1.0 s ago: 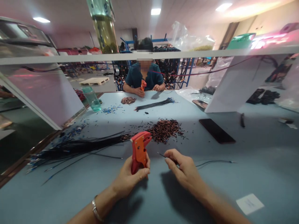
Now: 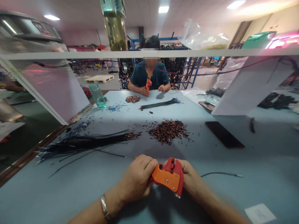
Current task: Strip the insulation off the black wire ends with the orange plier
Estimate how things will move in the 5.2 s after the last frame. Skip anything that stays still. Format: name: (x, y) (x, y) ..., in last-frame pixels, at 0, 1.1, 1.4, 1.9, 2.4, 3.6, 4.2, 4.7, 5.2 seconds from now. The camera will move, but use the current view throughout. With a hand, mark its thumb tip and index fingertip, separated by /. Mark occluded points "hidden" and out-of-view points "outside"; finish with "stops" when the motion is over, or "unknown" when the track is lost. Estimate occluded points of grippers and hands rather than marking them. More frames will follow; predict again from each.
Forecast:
orange and red wire stripping plier: (157, 175) (158, 176) (157, 176) (156, 174) (149, 159) (136, 147) (148, 161) (152, 167) (154, 171)
black wire with blue tip: (203, 175) (202, 177) (202, 178) (205, 179) (209, 171) (190, 164) (208, 167) (213, 165) (209, 159)
left hand: (151, 175)/(159, 168) (152, 175)/(159, 169) (152, 174)/(157, 174) (152, 174)/(154, 178) (155, 173)/(154, 166) (138, 148)/(144, 146) (151, 172)/(158, 166) (157, 185)/(162, 173) (156, 190)/(164, 179)
right hand: (164, 172)/(169, 177) (164, 176)/(170, 180) (163, 177)/(168, 179) (163, 175)/(168, 179) (171, 158)/(170, 160) (160, 162)/(157, 165) (175, 154)/(172, 157) (179, 155)/(176, 157) (180, 158)/(175, 160)

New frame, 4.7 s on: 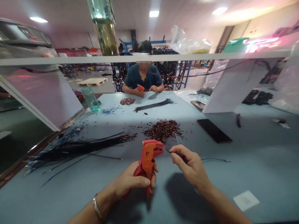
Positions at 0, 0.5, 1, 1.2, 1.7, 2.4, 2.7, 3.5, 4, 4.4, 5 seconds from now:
orange and red wire stripping plier: (147, 167) (149, 170) (149, 170) (149, 170) (148, 170) (150, 169) (149, 170) (140, 156) (153, 175) stops
black wire with blue tip: (203, 159) (199, 154) (199, 154) (200, 154) (200, 155) (200, 156) (199, 158) (197, 158) (193, 163) (189, 164) (189, 164)
left hand: (152, 183)/(157, 172) (151, 188)/(159, 177) (152, 188)/(159, 178) (153, 187)/(158, 180) (155, 185)/(151, 187) (157, 184)/(151, 186) (157, 185)/(150, 186) (147, 166)/(148, 161) (151, 178)/(155, 170) (147, 178)/(154, 168) (147, 176)/(154, 169)
right hand: (172, 153)/(170, 155) (173, 156)/(169, 158) (172, 156)/(166, 158) (172, 156)/(167, 159) (172, 156)/(167, 159) (172, 156)/(167, 160) (173, 160)/(167, 160) (171, 154)/(167, 155) (162, 162)/(164, 167) (159, 168)/(163, 175) (157, 170)/(161, 175)

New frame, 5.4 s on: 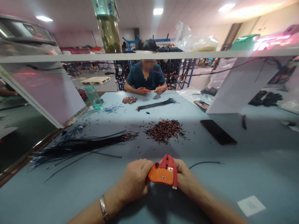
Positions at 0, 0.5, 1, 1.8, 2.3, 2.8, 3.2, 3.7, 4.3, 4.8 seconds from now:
orange and red wire stripping plier: (153, 174) (151, 172) (143, 156) (136, 150) (139, 152) (138, 152) (141, 156) (149, 166) (150, 168) (149, 169)
black wire with blue tip: (192, 166) (192, 167) (198, 159) (191, 166) (194, 167) (200, 167) (201, 167) (206, 166) stops
left hand: (147, 176)/(154, 172) (149, 173)/(151, 176) (148, 164)/(151, 161) (143, 157)/(144, 152) (145, 159)/(146, 154) (145, 159)/(146, 154) (145, 163)/(149, 160) (149, 175)/(157, 173) (150, 182)/(158, 178) (152, 185)/(157, 182)
right hand: (158, 172)/(162, 176) (158, 171)/(160, 176) (170, 156)/(165, 158) (162, 160)/(160, 163) (165, 155)/(162, 157) (170, 150)/(163, 149) (171, 151)/(165, 149) (172, 153)/(169, 156) (171, 156)/(167, 157) (171, 157)/(166, 158)

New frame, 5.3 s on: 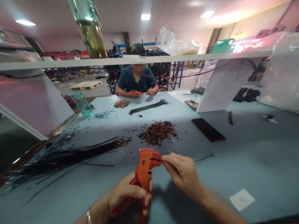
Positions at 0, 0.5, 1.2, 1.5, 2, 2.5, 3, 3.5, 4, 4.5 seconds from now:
orange and red wire stripping plier: (143, 177) (143, 177) (143, 176) (143, 176) (142, 175) (128, 161) (134, 164) (148, 180) (148, 182) (146, 180)
black wire with blue tip: (195, 161) (195, 162) (195, 161) (195, 160) (195, 162) (196, 160) (193, 164) (190, 171) (187, 172) (186, 172)
left hand: (146, 195)/(151, 191) (148, 193)/(148, 192) (150, 191)/(145, 195) (150, 192)/(145, 195) (149, 189)/(142, 191) (135, 167)/(135, 169) (143, 175)/(142, 169) (145, 182)/(148, 175) stops
right hand: (164, 161)/(160, 164) (165, 161)/(160, 163) (166, 160)/(161, 165) (167, 161)/(161, 164) (167, 162)/(160, 163) (168, 156)/(164, 158) (165, 157)/(163, 161) (157, 165)/(159, 170) (155, 175)/(158, 181) (153, 178)/(156, 183)

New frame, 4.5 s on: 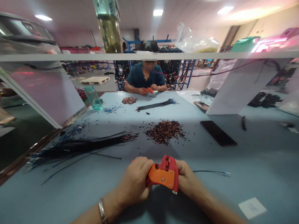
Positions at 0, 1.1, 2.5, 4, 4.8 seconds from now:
left hand: (150, 178)/(155, 170) (149, 176)/(152, 177) (150, 175)/(154, 173) (151, 174)/(155, 170) (149, 174)/(153, 176)
right hand: (160, 173)/(163, 179) (160, 173)/(164, 181) (161, 172)/(168, 181) (160, 175)/(163, 180) (161, 176)/(167, 185)

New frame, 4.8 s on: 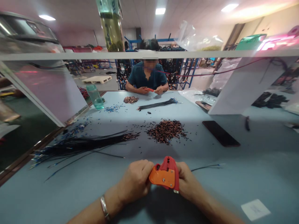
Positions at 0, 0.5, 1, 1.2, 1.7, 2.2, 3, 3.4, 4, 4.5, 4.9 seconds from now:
orange and red wire stripping plier: (154, 175) (148, 162) (138, 150) (133, 146) (134, 146) (134, 148) (137, 150) (139, 153) (149, 164) (155, 173) (155, 174)
black wire with blue tip: (193, 170) (197, 168) (202, 163) (200, 162) (188, 161) (201, 174) (205, 174) (207, 173) (212, 185) (228, 198) (229, 198)
left hand: (150, 173)/(154, 175) (148, 166)/(149, 165) (143, 157)/(144, 154) (140, 153)/(141, 150) (140, 153)/(141, 149) (142, 155)/(142, 151) (144, 156)/(144, 152) (145, 159)/(147, 156) (153, 176)/(155, 172) (149, 178)/(156, 170) (148, 179)/(155, 169)
right hand: (162, 176)/(168, 184) (166, 163)/(162, 168) (173, 157)/(167, 158) (171, 159)/(166, 161) (163, 159)/(161, 163) (170, 167)/(170, 172) (170, 154)/(169, 156) (172, 151)/(171, 155) (172, 155)/(173, 161) (170, 154)/(171, 159) (169, 157)/(169, 160)

